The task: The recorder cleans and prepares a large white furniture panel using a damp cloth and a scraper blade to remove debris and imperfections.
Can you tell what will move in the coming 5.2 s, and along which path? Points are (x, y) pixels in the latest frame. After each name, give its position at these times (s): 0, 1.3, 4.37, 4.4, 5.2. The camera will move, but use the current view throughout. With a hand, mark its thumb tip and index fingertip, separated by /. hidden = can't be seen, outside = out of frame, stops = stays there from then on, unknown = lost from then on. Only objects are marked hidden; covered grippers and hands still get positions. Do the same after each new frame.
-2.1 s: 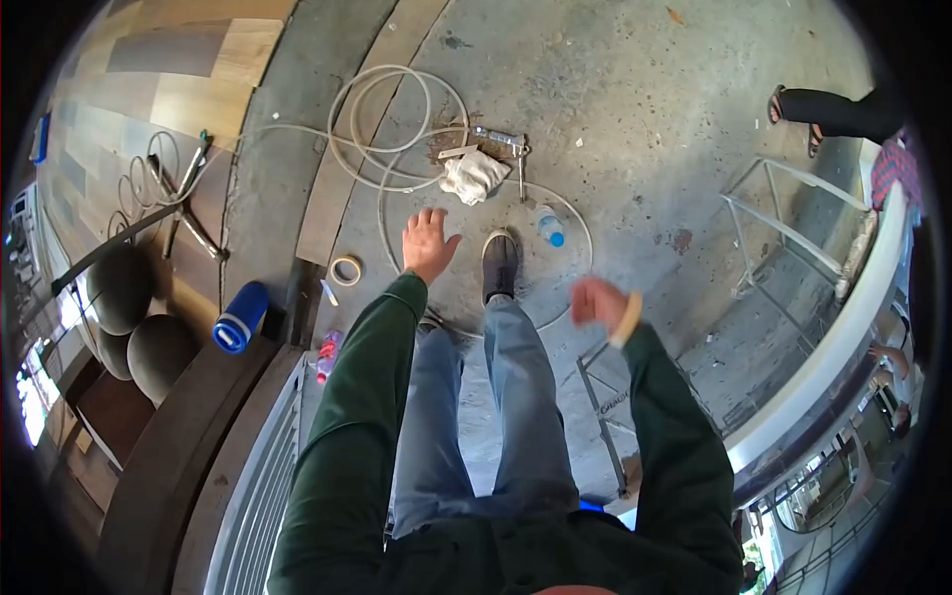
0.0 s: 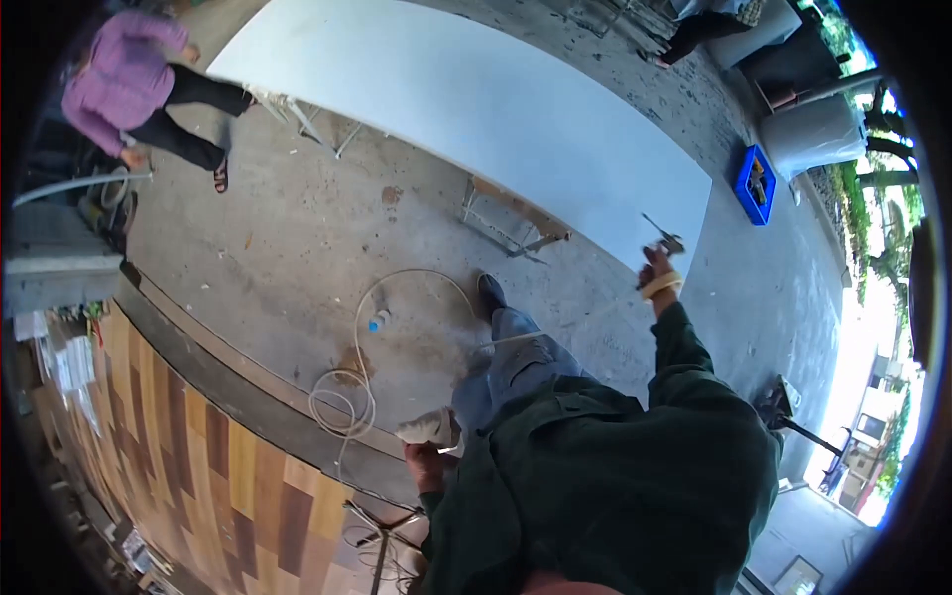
off-white cleaning cloth: (430, 428) (232, 165) (203, 79) (202, 78) (198, 129)
metal air blow gun with hose: (666, 242) (453, 53) (359, 148) (353, 157) (270, 278)
left hand: (419, 440)/(419, 429) (221, 177)/(237, 171) (217, 71)/(222, 79) (214, 71)/(219, 80) (221, 115)/(229, 132)
right hand: (656, 244)/(645, 250) (437, 41)/(431, 50) (286, 97)/(286, 107) (282, 101)/(280, 113) (204, 216)/(219, 228)

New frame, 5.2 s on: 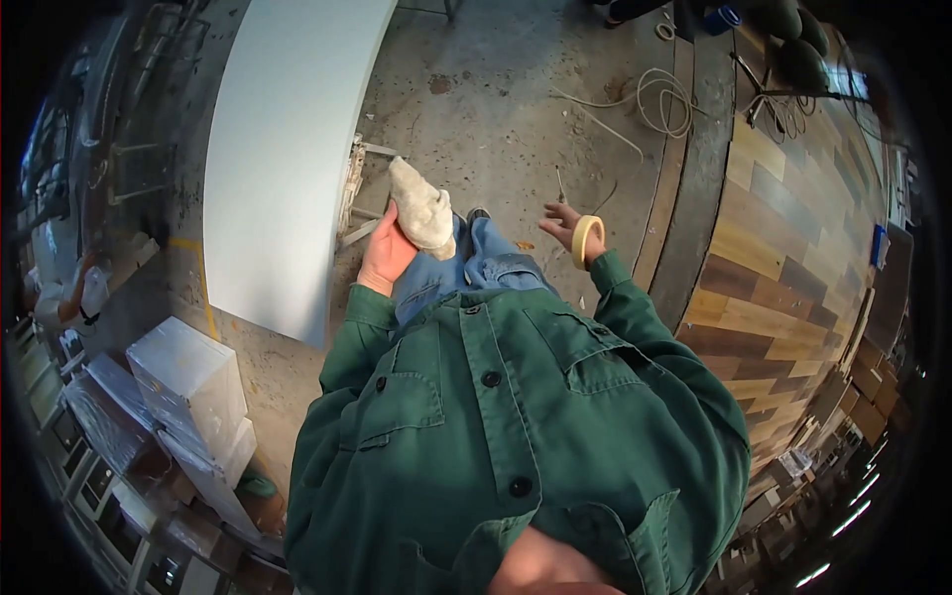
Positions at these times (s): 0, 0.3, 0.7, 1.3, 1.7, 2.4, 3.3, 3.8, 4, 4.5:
off-white cleaning cloth: (422, 210) (472, 222) (469, 204) (369, 214) (376, 213) (233, 292) (341, 51) (261, 109) (226, 152) (312, 330)
flat metal scraper blade: hidden (449, 234) (436, 236) (371, 252) (380, 246) (424, 214) (428, 67) (386, 99) (373, 127) (302, 190)
left hand: (391, 201)/(415, 189) (446, 207)/(471, 206) (420, 206)/(431, 198) (353, 224)/(359, 216) (369, 221)/(368, 210) (250, 277)/(235, 283) (377, 40)/(353, 30) (288, 91)/(268, 88) (242, 131)/(227, 133) (319, 310)/(304, 323)
right hand: (537, 228)/(544, 207) (475, 241)/(478, 207) (475, 213)/(477, 193) (408, 203)/(410, 193) (379, 255)/(390, 254) (424, 220)/(430, 225) (430, 75)/(431, 79) (386, 94)/(386, 95) (370, 117)/(369, 119) (306, 195)/(308, 198)

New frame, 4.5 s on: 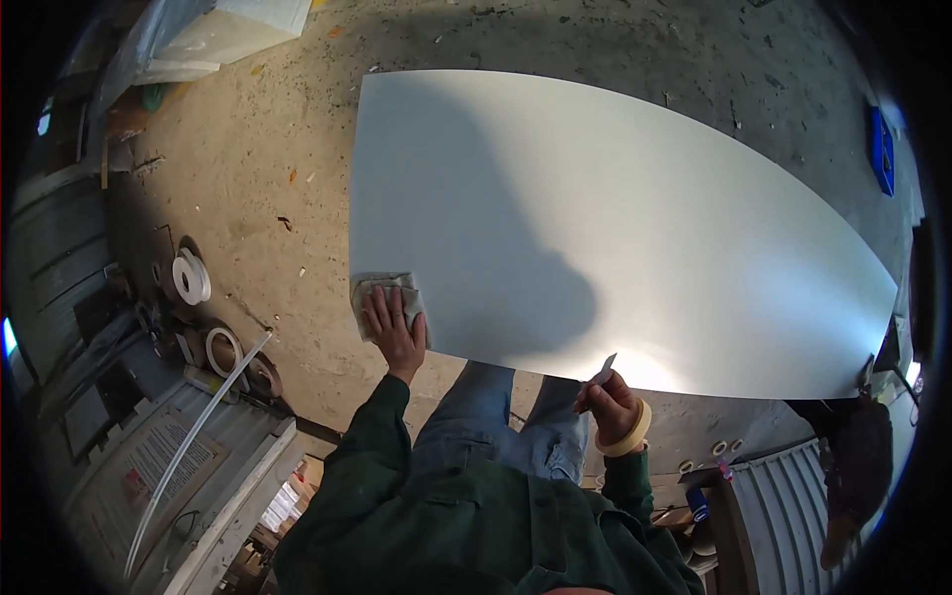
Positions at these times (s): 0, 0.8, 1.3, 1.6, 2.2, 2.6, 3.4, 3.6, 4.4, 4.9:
off-white cleaning cloth: (387, 302) (581, 323) (705, 341) (773, 354) (803, 351) (830, 357) (844, 357) (846, 353) (841, 318) (793, 192)
flat metal scraper blade: (602, 372) (595, 398) (693, 424) (712, 461) (717, 461) (734, 451) (719, 446) (720, 441) (723, 443) (773, 403)
left hand: (418, 308)/(393, 283) (574, 374)/(601, 334) (681, 372)/(712, 354) (751, 371)/(776, 361) (784, 366)/(806, 352) (815, 369)/(833, 356) (836, 369)/(851, 344) (838, 366)/(853, 338) (837, 328)/(849, 305) (805, 204)/(793, 165)
right hand: (596, 388)/(591, 384) (594, 403)/(582, 397) (696, 429)/(684, 423) (713, 465)/(711, 455) (719, 460)/(722, 451) (736, 449)/(739, 443) (720, 445)/(722, 440) (722, 440)/(724, 436) (728, 440)/(727, 434) (778, 395)/(776, 388)

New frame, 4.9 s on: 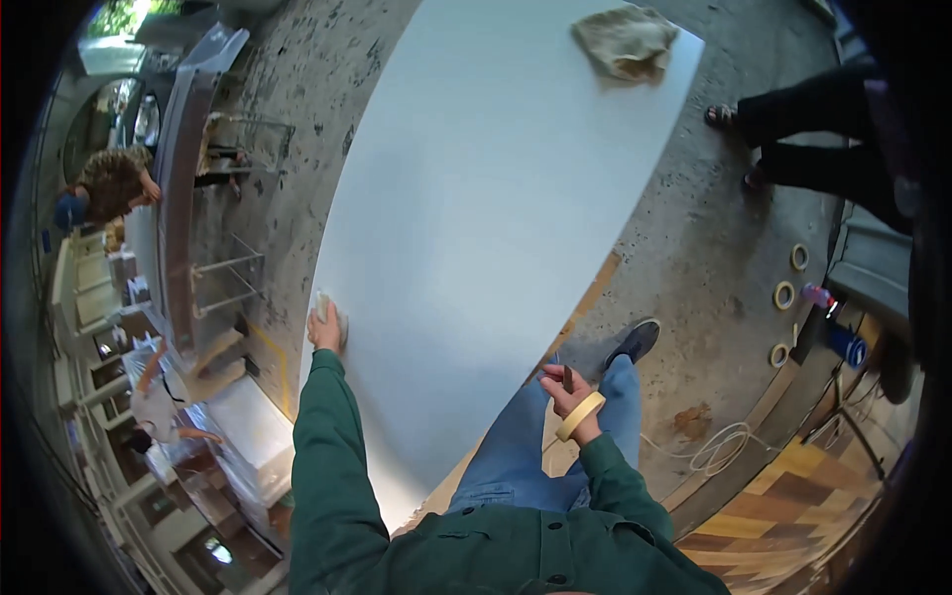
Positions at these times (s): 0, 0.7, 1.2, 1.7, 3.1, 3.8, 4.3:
off-white cleaning cloth: (327, 317) (320, 335) (333, 346) (383, 402) (445, 508) (234, 485) (188, 424)
flat metal scraper blade: (567, 379) hidden hidden hidden hidden (420, 490) (575, 477)
large white furniture panel: (469, 253) (444, 311) (457, 316) (434, 366) (445, 418) (272, 430) (263, 418)
left hand: (332, 302)/(312, 307) (319, 329)/(316, 333) (335, 343)/(328, 348) (398, 406)/(371, 393) (447, 516)/(430, 502) (253, 506)/(243, 488) (214, 441)/(184, 418)
right hand: (545, 379)/(547, 366) (562, 366)/(562, 370) (585, 372)/(585, 381) (579, 372)/(577, 387) (523, 447)/(522, 443) (393, 510)/(394, 497) (549, 479)/(538, 471)

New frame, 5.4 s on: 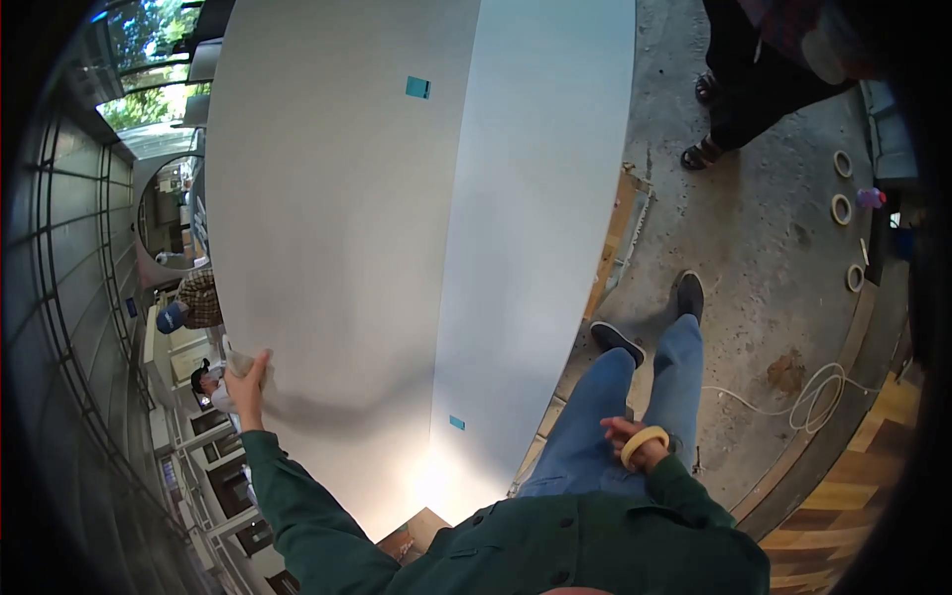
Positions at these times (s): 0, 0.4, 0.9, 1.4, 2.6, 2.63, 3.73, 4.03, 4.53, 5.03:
off-white cleaning cloth: (238, 361) (224, 353) (226, 356) (225, 353) (273, 370) (280, 383) (528, 499) (560, 472) (564, 496) (535, 478)
flat metal scraper blade: (626, 421) (615, 444) (617, 437) (615, 436) hidden hidden hidden hidden hidden hidden
large white furniture panel: (335, 253) (323, 250) (322, 253) (319, 251) (343, 239) (344, 241) (471, 366) (497, 350) (518, 316) (492, 325)
left hand: (262, 354)/(248, 352) (248, 345)/(236, 353) (249, 346)/(231, 349) (250, 344)/(233, 348) (299, 382)/(263, 377) (307, 396)/(272, 391) (533, 496)/(515, 489) (565, 474)/(546, 468) (557, 490)/(563, 487) (530, 465)/(537, 464)
right hand: (616, 420)/(605, 424) (600, 460)/(592, 458) (604, 453)/(593, 453) (603, 451)/(592, 452) (622, 385)/(612, 384) (610, 384)/(601, 382) (571, 416)/(589, 429) (612, 377)/(629, 392) (635, 344)/(634, 364) (613, 335)/(610, 343)

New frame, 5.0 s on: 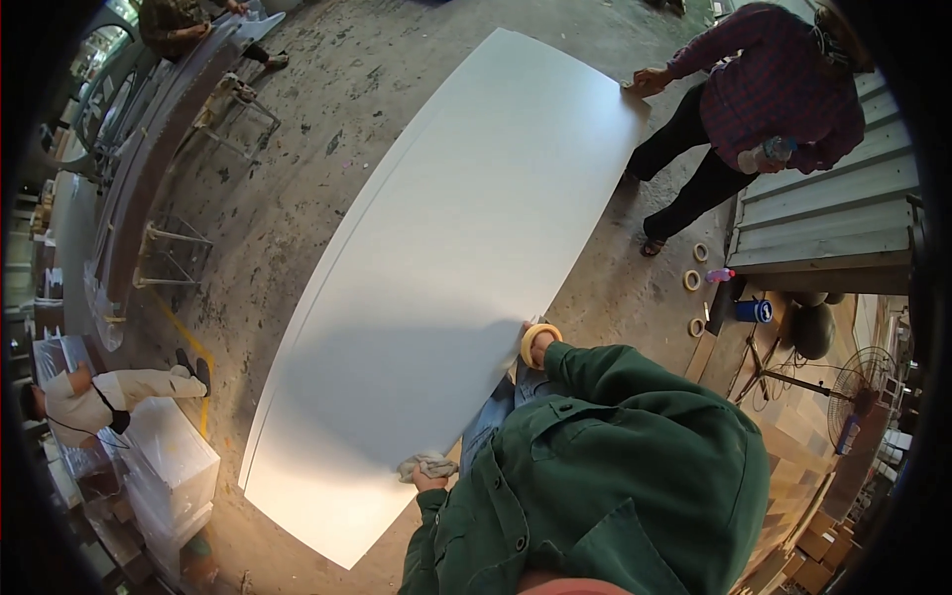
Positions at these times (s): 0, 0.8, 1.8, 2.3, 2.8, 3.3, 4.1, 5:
off-white cleaning cloth: (427, 467) (413, 458) (622, 172) (670, 133) (688, 145) (690, 146) (679, 148) (563, 167)
flat metal scraper blade: hidden hidden hidden hidden hidden (813, 264) (806, 260) (782, 262)
large white furniture panel: (446, 275) (443, 287) (723, 135) stops
left hand: (420, 454)/(428, 452) (416, 453)/(421, 447) (611, 187)/(612, 179) (668, 128)/(667, 130) (683, 133)/(683, 135) (686, 133)/(685, 135) (673, 134)/(674, 139) (564, 167)/(555, 164)
right hand: (533, 316)/(526, 325) (527, 308)/(526, 317) (878, 254)/(872, 227) (846, 262)/(836, 249) (843, 258)/(833, 246) (822, 248)/(811, 242) (813, 242)/(802, 238) (786, 242)/(773, 242)

